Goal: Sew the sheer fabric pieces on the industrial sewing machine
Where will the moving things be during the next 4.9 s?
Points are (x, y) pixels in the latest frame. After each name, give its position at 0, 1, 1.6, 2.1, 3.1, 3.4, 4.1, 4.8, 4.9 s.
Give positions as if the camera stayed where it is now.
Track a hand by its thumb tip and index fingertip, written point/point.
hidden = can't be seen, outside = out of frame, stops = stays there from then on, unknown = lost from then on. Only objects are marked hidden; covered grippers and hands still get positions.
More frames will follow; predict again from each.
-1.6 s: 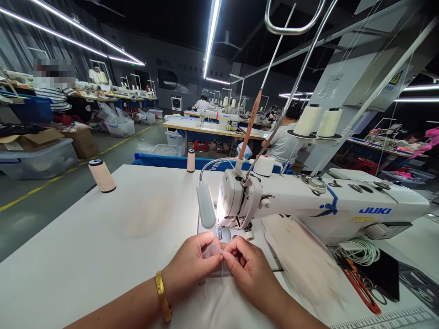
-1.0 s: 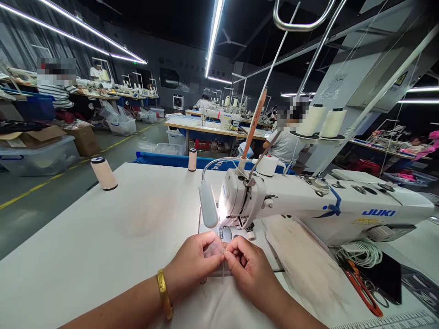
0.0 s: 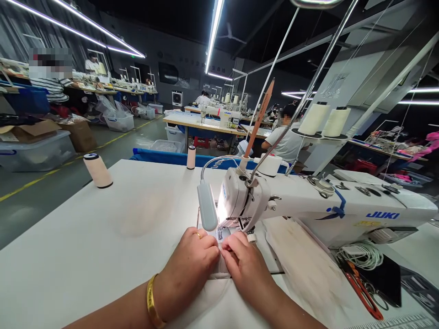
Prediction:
sheer pale fabric piece: (219, 274) (220, 261) (217, 254) (222, 241) (220, 249) (221, 249) (220, 242) (212, 256) (207, 258)
left hand: (213, 246)/(211, 264) (212, 247)/(216, 257) (219, 295)/(214, 271) (213, 249)/(211, 252) (208, 257)/(209, 268) (207, 260)/(210, 271) (210, 243)/(207, 258) (212, 233)/(205, 248) (205, 232)/(204, 242)
right hand: (228, 248)/(225, 255) (236, 246)/(221, 244) (236, 260)/(218, 259) (228, 242)/(228, 251) (236, 258)/(230, 269) (237, 258)/(226, 266) (235, 249)/(223, 252) (238, 247)/(225, 244) (232, 259)/(216, 259)

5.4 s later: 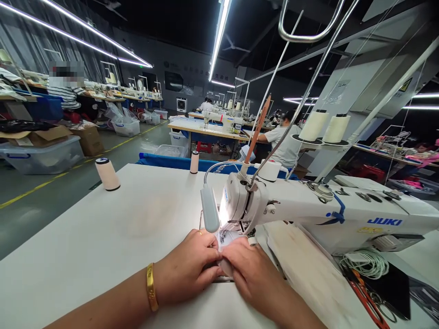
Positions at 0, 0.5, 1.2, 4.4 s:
sheer pale fabric piece: (224, 254) (224, 253) (223, 244) (142, 218)
left hand: (215, 268)/(217, 270) (217, 269)/(220, 276) (217, 257)/(215, 267) (128, 194)/(129, 199)
right hand: (240, 264)/(226, 265) (239, 265)/(226, 272) (243, 260)/(225, 257) (159, 195)/(164, 200)

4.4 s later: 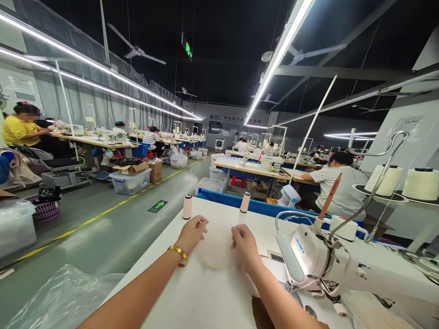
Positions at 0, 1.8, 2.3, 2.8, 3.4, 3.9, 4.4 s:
right hand: (231, 227)/(233, 232) outside outside outside outside outside outside

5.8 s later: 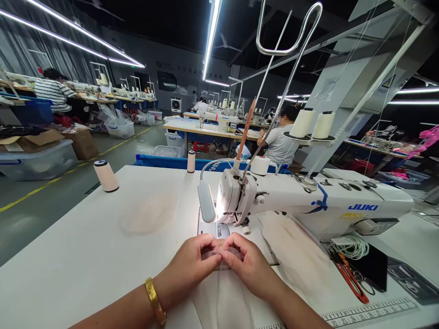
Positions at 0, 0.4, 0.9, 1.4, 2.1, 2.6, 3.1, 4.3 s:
left hand: (225, 256)/(216, 261) (226, 256)/(216, 258) (224, 258)/(216, 259) (226, 257)/(219, 257) (224, 254)/(217, 251) (225, 255)/(220, 255) stops

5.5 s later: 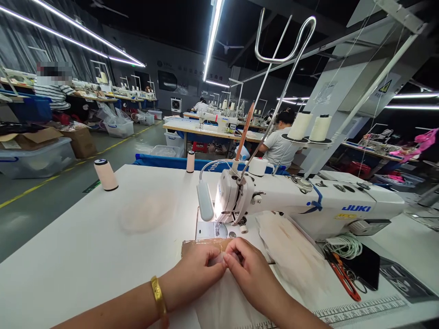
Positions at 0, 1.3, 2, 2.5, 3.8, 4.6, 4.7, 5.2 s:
sheer pale fabric piece: (223, 288) (220, 272) (220, 274) (221, 269) (221, 256) (223, 237) (222, 236) (221, 240)
left hand: (230, 267)/(217, 278) (221, 252)/(222, 244) (221, 250)/(208, 258) (210, 242)/(213, 245) (212, 253)/(216, 253) (212, 245)/(213, 245) (212, 244)/(212, 246) (224, 243)/(211, 255)
right hand: (227, 256)/(230, 266) (223, 245)/(224, 254) (223, 247)/(225, 255) (224, 241)/(224, 248) (234, 243)/(222, 242) (234, 234)/(227, 241) (234, 233)/(228, 241) (234, 235)/(231, 248)

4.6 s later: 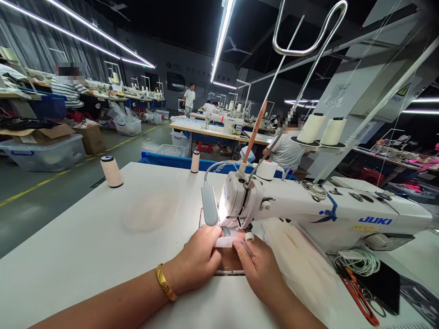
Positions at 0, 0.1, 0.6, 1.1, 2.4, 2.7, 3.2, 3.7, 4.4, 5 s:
sheer pale fabric piece: (226, 241) (225, 240) (224, 244) (223, 257) (223, 252) (223, 248) (222, 247) (222, 243) (219, 237) (221, 257)
left hand: (215, 249)/(215, 248) (214, 248)/(215, 250) (227, 248)/(213, 259) (218, 266)/(211, 278) (215, 257)/(214, 275) (213, 249)/(212, 262) (209, 252)/(215, 265) (212, 242)/(211, 256) (216, 248)/(211, 240) (214, 255)/(208, 268)
right hand: (237, 239)/(230, 245) (238, 237)/(231, 246) (238, 240)/(235, 253) (226, 264)/(240, 279) (237, 261)/(225, 270) (241, 257)/(224, 260) (239, 258)/(221, 258) (241, 253)/(223, 249) (238, 250)/(221, 247) (236, 258)/(230, 269)

